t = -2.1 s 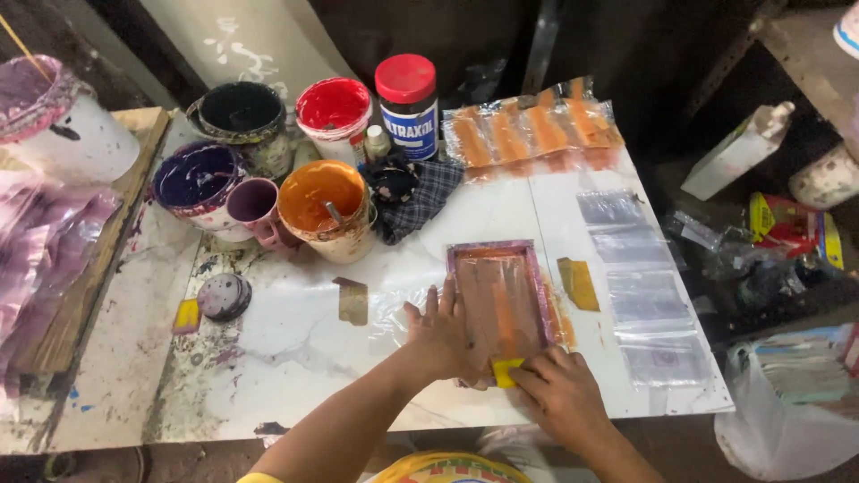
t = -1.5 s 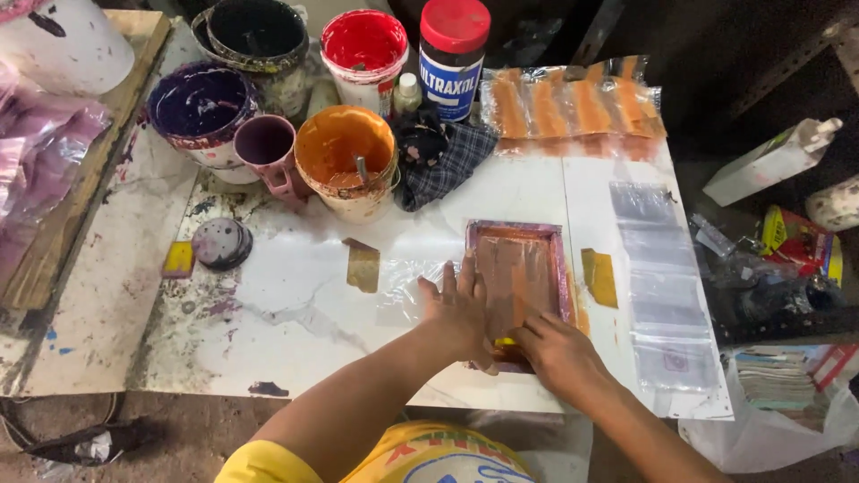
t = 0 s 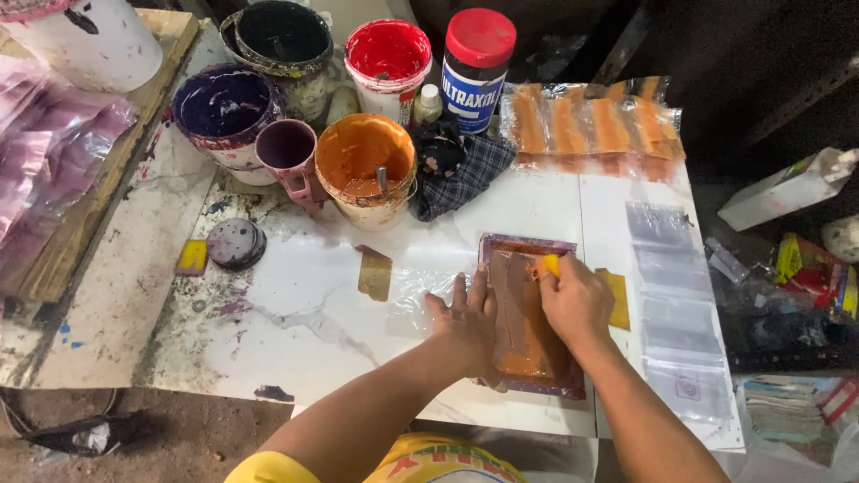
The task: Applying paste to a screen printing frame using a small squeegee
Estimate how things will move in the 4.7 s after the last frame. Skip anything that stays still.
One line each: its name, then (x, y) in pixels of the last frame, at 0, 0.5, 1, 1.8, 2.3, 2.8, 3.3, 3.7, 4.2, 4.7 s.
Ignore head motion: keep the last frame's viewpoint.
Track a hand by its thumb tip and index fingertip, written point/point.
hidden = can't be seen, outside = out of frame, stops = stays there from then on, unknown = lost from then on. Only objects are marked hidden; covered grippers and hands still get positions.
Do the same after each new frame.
small yellow squeegee: (548, 266) (547, 271) (507, 253) (537, 378) (545, 276) (538, 258) (527, 300) (530, 352) (539, 264) (538, 267)
right hand: (549, 275)/(561, 283) (545, 284)/(556, 283) (513, 254)/(519, 266) (552, 379)/(556, 376) (544, 284)/(552, 286) (549, 266)/(549, 266) (533, 302)/(539, 307) (537, 361)/(539, 358) (539, 274)/(550, 276) (538, 277)/(549, 279)

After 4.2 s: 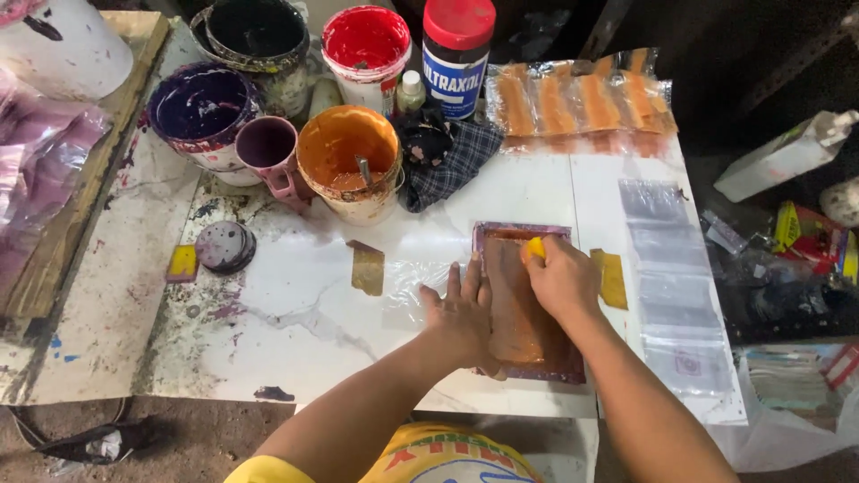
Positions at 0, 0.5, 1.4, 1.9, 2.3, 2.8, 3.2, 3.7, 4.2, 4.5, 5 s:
small yellow squeegee: (534, 248) (533, 252) (520, 328) (543, 268) (533, 252) (514, 236) (512, 278) (533, 340) (522, 245) (526, 281) (529, 339)
right hand: (535, 258)/(546, 260) (534, 262)/(545, 263) (535, 340)/(531, 334) (545, 272)/(551, 267) (535, 263)/(541, 258) (529, 242)/(523, 244) (518, 278)/(517, 284) (538, 353)/(540, 346) (531, 247)/(532, 254) (534, 283)/(535, 288) (539, 348)/(535, 328)

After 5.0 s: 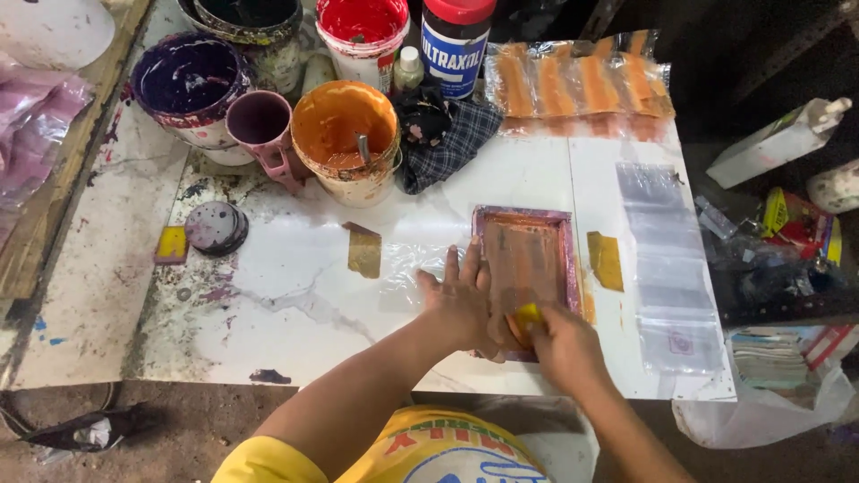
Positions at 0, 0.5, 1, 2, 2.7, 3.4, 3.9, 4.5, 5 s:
small yellow squeegee: (526, 318) (531, 233) (522, 227) (516, 326) (524, 248) (516, 221) (515, 304) (528, 301) (527, 254)
right hand: (537, 326)/(532, 307) (534, 243)/(539, 234) (529, 230)/(535, 237) (533, 332)/(523, 329) (526, 254)/(536, 255) (525, 224)/(526, 230) (530, 308)/(531, 316) (539, 299)/(536, 293) (527, 262)/(534, 260)

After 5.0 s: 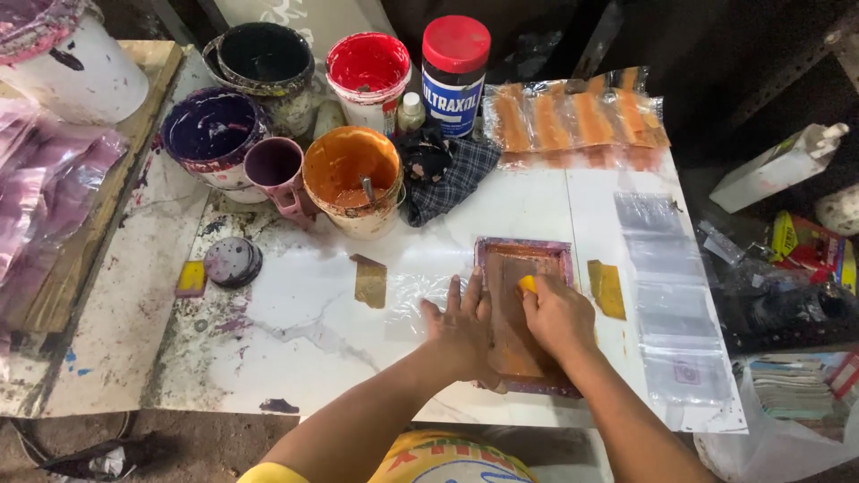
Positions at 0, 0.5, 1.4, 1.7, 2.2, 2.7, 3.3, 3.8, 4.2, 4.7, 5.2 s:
small yellow squeegee: (528, 284) (519, 252) (524, 348) (526, 290) (506, 302) (515, 346) (535, 278) (519, 256) (523, 357) (520, 367) (520, 358)
right hand: (527, 292)/(535, 291) (531, 257)/(529, 261) (528, 357)/(530, 342) (517, 300)/(523, 296) (517, 303)/(519, 308) (522, 348)/(515, 335) (534, 287)/(542, 285) (527, 258)/(533, 267) (547, 358)/(534, 361) (539, 375)/(526, 370) (532, 365)/(535, 365)

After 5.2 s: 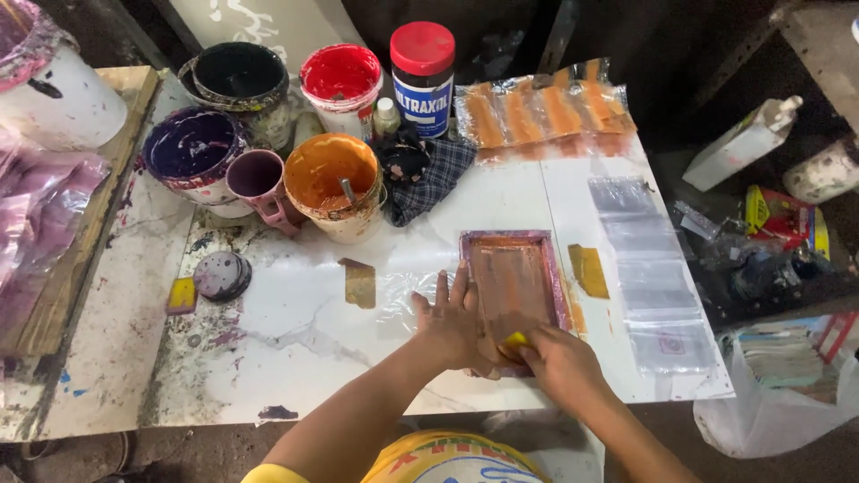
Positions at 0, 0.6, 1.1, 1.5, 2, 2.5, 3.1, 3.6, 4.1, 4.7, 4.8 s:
small yellow squeegee: (513, 343) (514, 256) (490, 242) (487, 292) (503, 351) (514, 270) (509, 243) (516, 317) (518, 300) (515, 252) (512, 259)
right hand: (525, 349)/(527, 349) (518, 267)/(527, 266) (502, 245)/(501, 247) (488, 293)/(488, 301) (507, 357)/(502, 350) (517, 279)/(526, 277) (520, 246)/(524, 250) (533, 320)/(539, 328) (518, 309)/(521, 301) (521, 263)/(528, 259) (517, 268)/(522, 264)

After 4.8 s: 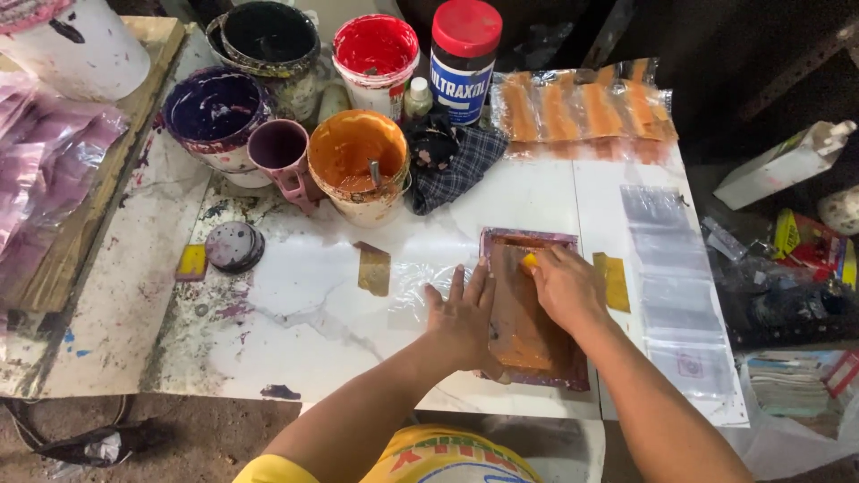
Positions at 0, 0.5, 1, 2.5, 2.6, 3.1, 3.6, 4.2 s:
small yellow squeegee: (530, 260) (522, 258) (530, 343) (520, 256) (522, 278) (525, 343) (534, 257) (527, 243)
right hand: (535, 270)/(540, 267) (531, 260)/(536, 271) (541, 354)/(543, 351) (529, 255)/(524, 262) (528, 280)/(529, 285) (532, 350)/(527, 327) (545, 267)/(543, 259) (539, 248)/(537, 249)

